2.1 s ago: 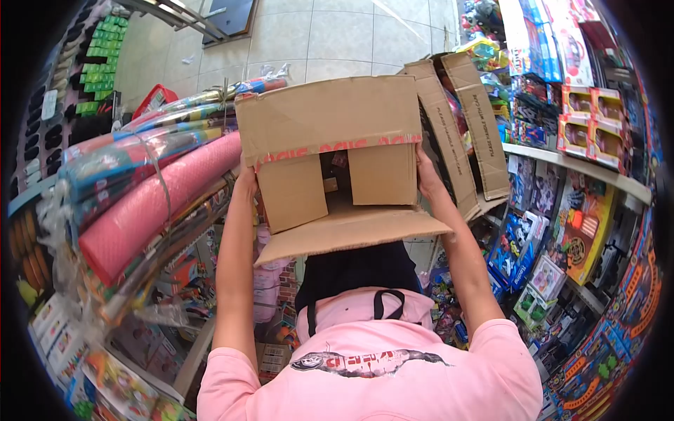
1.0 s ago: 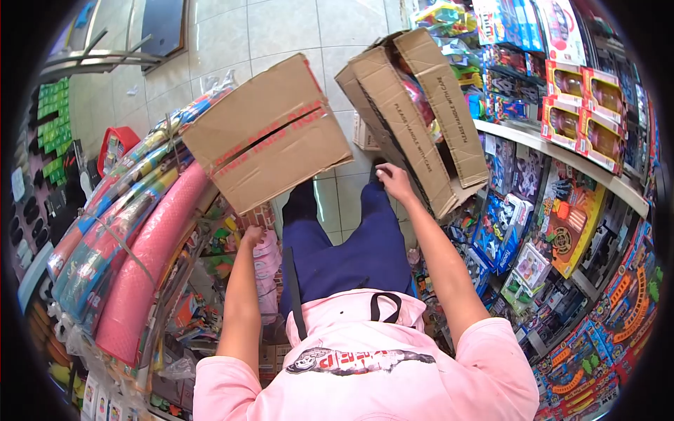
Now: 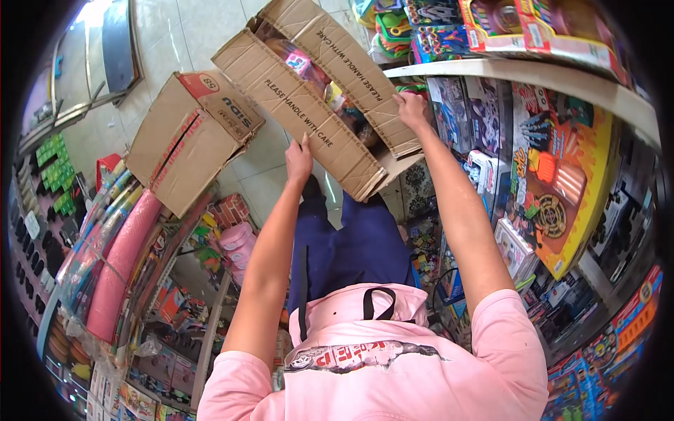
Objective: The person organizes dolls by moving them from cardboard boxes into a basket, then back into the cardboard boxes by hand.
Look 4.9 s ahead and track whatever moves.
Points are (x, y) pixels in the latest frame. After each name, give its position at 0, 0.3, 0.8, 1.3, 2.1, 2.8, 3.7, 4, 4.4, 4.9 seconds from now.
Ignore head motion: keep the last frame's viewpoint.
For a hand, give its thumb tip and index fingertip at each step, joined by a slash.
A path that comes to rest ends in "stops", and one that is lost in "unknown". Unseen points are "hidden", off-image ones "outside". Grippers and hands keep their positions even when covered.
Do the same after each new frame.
long 'handle with care' cardboard box: (324, 93) (321, 115) (345, 205) (370, 287) (381, 356) (406, 357) (409, 354) (409, 365) (400, 369) (404, 361)
left hand: (305, 134)/(303, 141) (262, 149)/(264, 154) (278, 250)/(274, 245) (333, 319)/(324, 313) (366, 388)/(359, 388) (386, 388)/(390, 388) (389, 382)/(402, 379) (398, 392)/(408, 392) (369, 393)/(374, 398) (366, 388)/(376, 389)
right hand: (394, 96)/(398, 100) (391, 146)/(396, 150) (384, 302)/(383, 302) (383, 346)/(380, 344) (393, 390)/(390, 388) (409, 386)/(412, 385) (390, 387)/(407, 381) (394, 397)/(405, 400) (376, 398)/(380, 402) (366, 390)/(377, 393)

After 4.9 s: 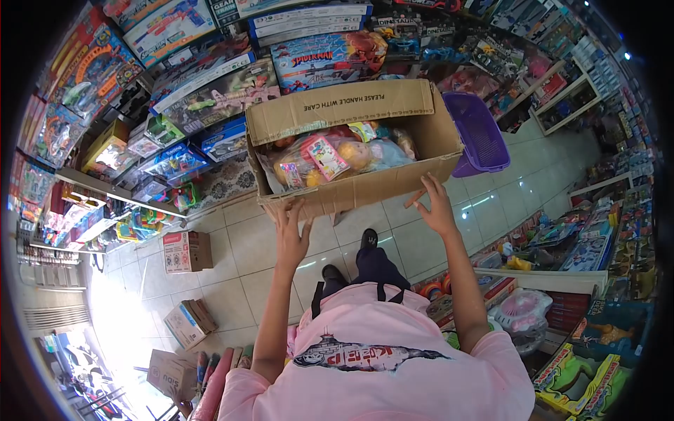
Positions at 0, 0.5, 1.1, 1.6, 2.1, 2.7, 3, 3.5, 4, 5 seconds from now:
long 'handle with care' cardboard box: (353, 147) (353, 147) (361, 118) (338, 107) (333, 124) (315, 112) stops
bagged doll in teal dress: hidden hidden hidden (302, 126) (302, 126) (292, 129) (291, 126) (244, 92) (241, 126) (266, 59)
bagged doll in red dress: hidden hidden hidden (325, 170) (325, 170) (325, 170) (325, 170) (325, 170) (328, 158) (281, 114)
left hand: (310, 219)/(302, 201) (297, 154)/(291, 141) (295, 117)/(278, 103) (264, 103)/(261, 84) (257, 104)/(260, 98) (279, 134)/(277, 122) (268, 125)/(269, 112) (222, 104)/(225, 94) (219, 130)/(223, 125) (230, 96)/(250, 96)
right hand: (419, 203)/(424, 179) (423, 134)/(423, 128) (418, 88)/(427, 86) (359, 84)/(364, 62) (357, 88)/(362, 77) (301, 122)/(299, 112) (311, 117)/(306, 111) (255, 75)/(258, 75) (303, 146)/(300, 138) (305, 61)/(303, 72)

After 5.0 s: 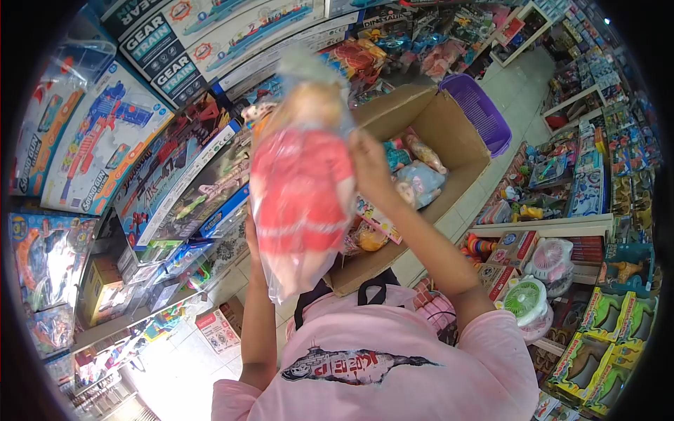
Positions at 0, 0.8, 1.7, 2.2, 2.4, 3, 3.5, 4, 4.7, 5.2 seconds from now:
bagged doll in teal dress: (258, 124) (286, 149) (423, 84) (446, 75) (433, 60) (413, 64) (416, 60) (438, 59) (457, 55) (468, 70)
bagged doll in red dress: (302, 184) (327, 193) (430, 135) (448, 115) (440, 101) (431, 99) (431, 95) (450, 91) (479, 84) (489, 91)
bagged doll in teal dress: (394, 156) (394, 155) (524, 159) (540, 146) (534, 128) (501, 104) (474, 106) (455, 133) hidden hidden
left hand: (249, 207)/(267, 189) (287, 206)/(286, 200) (447, 150)/(440, 141) (465, 123)/(458, 111) (459, 111)/(452, 102) (446, 105)/(434, 95) (460, 99)/(439, 97) (477, 94)/(462, 86) (482, 84)/(481, 85) (480, 86)/(478, 84)
right hand: (351, 136)/(346, 148) (370, 180)/(375, 168) (561, 158)/(560, 151) (569, 150)/(566, 146) (560, 128)/(557, 124) (498, 86)/(498, 84) (468, 99)/(459, 90) (452, 128)/(446, 120) (510, 78)/(498, 68) (513, 90)/(505, 79)

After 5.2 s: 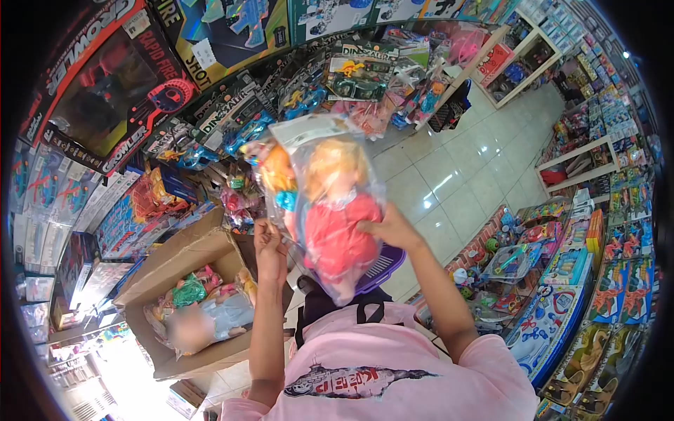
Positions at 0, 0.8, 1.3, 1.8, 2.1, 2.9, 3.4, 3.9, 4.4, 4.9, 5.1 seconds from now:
bagged doll in teal dress: (279, 189) (269, 219) (310, 220) (324, 237) (324, 238) (322, 240) (322, 240) (322, 240) (322, 240) (322, 240) hidden
bagged doll in red dress: (337, 210) (350, 211) stops
left hand: (278, 227)/(274, 223) (249, 241)/(248, 239) (288, 230)/(291, 231) (324, 256)/(321, 241) (323, 261)/(318, 243) (325, 289)/(321, 282) (296, 370)/(298, 370) (266, 381)/(269, 382) (215, 366)/(219, 365) (113, 339)/(112, 337) (107, 330)/(104, 327)
right hand: (356, 225)/(357, 196) (350, 214)/(358, 194) (331, 229)/(333, 211) (344, 251)/(345, 224) (343, 251)/(340, 234) (345, 265)/(342, 259) (379, 326)/(383, 318) (345, 329)/(351, 329) (288, 312)/(294, 308) (328, 306)/(331, 302) (202, 302)/(204, 294)

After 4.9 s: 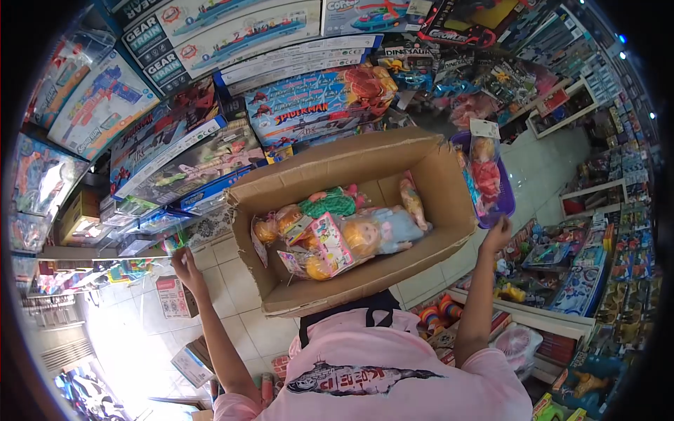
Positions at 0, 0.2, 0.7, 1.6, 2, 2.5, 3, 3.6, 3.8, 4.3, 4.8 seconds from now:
bagged doll in light blue dress: (379, 233) (379, 233) (370, 236) (235, 205) (212, 230) (216, 228) (242, 227) (247, 221) (227, 237) (202, 268) (201, 260)
bagged doll in yellow dotted outfit: (316, 267) (316, 267) (316, 267) (316, 267) (339, 247) (381, 184) (279, 194) (247, 259) (230, 278) (207, 306) (214, 293)
left hand: (188, 252)/(185, 249) (225, 219)/(219, 213) (346, 247)/(347, 227) (224, 222)/(228, 205) (198, 247)/(202, 231) (197, 251)/(200, 235) (228, 246)/(238, 231) (205, 283)/(223, 251) (184, 298)/(196, 265) (169, 332)/(171, 306) (175, 326)/(179, 298)
right hand: (501, 216)/(499, 215) (454, 180)/(454, 175) (373, 250)/(361, 221) (265, 212)/(262, 164) (353, 254)/(335, 227) (400, 172)/(406, 164) (325, 168)/(320, 180) (265, 224)/(263, 214) (301, 191)/(302, 186) (307, 235)/(301, 197) (314, 226)/(308, 203)

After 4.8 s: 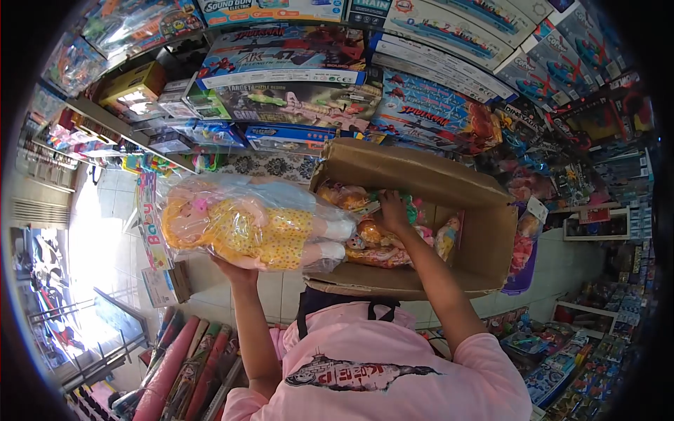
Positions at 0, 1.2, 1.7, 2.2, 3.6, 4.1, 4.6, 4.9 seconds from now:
bagged doll in light blue dress: (263, 193) (528, 269) hidden hidden (542, 254) (549, 247) (557, 245) (539, 248)
bagged doll in yellow dotted outfit: (251, 232) (496, 280) hidden hidden (559, 225) (515, 243) (531, 217) (531, 217)
bagged doll in green dress: (384, 205) (537, 340) (533, 311) (524, 253) (537, 249) stops
left hand: (202, 246)/(217, 219) (504, 291)/(506, 264) unknown
right hand: (374, 217)/(380, 194) (552, 338)/(546, 326) (554, 307)/(550, 300) (535, 233)/(533, 229) (569, 242)/(566, 234) (528, 260)/(527, 253) (560, 249)/(560, 234) (543, 254)/(545, 243)

